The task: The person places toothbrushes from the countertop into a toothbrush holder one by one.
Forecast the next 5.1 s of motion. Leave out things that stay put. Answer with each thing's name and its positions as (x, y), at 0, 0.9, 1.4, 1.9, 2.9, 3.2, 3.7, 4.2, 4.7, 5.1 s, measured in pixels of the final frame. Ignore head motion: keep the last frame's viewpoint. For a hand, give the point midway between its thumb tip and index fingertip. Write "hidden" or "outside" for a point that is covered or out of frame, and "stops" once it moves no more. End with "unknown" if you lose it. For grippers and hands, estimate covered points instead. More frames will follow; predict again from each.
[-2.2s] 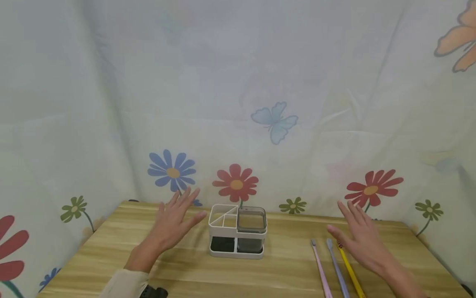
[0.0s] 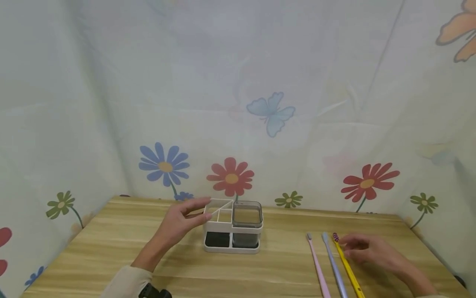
yellow toothbrush: (349, 267) (348, 267) (351, 263) (350, 250) (312, 220) (294, 209) (271, 196) (251, 188) (236, 186) (231, 190)
right hand: (334, 243) (329, 248) (332, 242) (334, 228) (301, 201) (285, 192) (266, 180) (247, 172) (232, 171) (226, 178)

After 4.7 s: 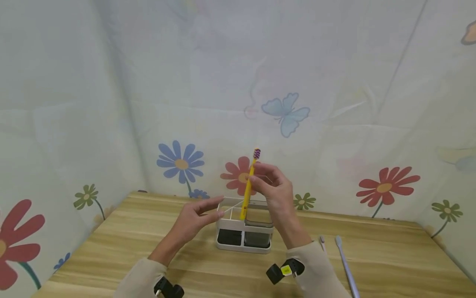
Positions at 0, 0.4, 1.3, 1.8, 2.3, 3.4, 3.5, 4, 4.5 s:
yellow toothbrush: (249, 185) (244, 189) (237, 208) (235, 211) stops
right hand: (246, 170) (239, 177) (231, 190) (230, 197) (230, 195) (256, 188) (262, 189) (291, 197) (313, 206)

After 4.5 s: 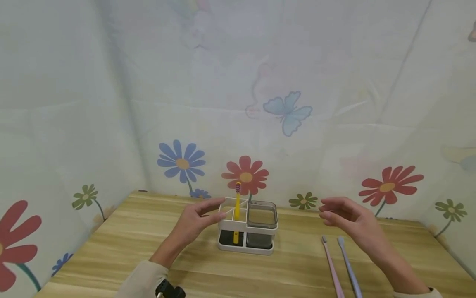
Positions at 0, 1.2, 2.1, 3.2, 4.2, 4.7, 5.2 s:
light blue toothbrush: (351, 271) (351, 271) (351, 271) (359, 273) (362, 272) (365, 260) (357, 238)
right hand: (316, 206) (337, 231) (337, 247) (336, 246) (335, 245) (339, 233) (346, 215)

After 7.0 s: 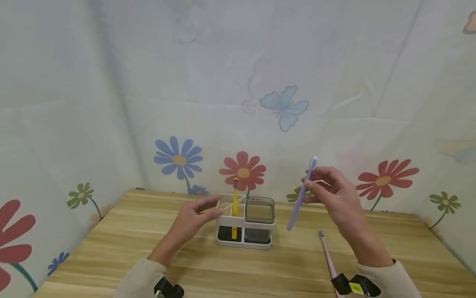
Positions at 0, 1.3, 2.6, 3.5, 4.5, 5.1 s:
light blue toothbrush: (301, 194) (256, 180) (244, 198) (240, 206) stops
right hand: (301, 179) (259, 167) (241, 183) (237, 192) (238, 191) (254, 182)

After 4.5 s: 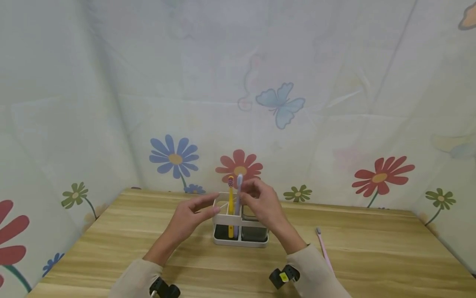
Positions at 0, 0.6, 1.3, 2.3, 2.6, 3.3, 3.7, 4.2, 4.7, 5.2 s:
pink toothbrush: (328, 262) (328, 262) (328, 262) (328, 262) (328, 262) (328, 262) (329, 264) (335, 263) (336, 261) (336, 251)
right hand: (235, 190) (250, 181) (286, 185) (316, 217) (318, 224) (314, 241) (313, 243) (314, 243) (315, 241) (320, 228)

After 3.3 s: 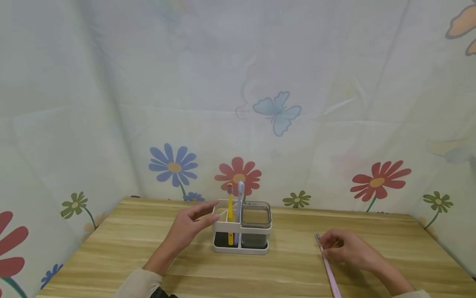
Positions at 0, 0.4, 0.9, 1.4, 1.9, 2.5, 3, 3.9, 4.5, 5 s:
pink toothbrush: (329, 269) (329, 269) (335, 269) (336, 266) (336, 256) (336, 239) (330, 227) (281, 199) (259, 190) (249, 193)
right hand: (314, 246) (313, 249) (314, 248) (315, 247) (320, 233) (322, 219) (321, 207) (279, 184) (261, 177) (251, 179)

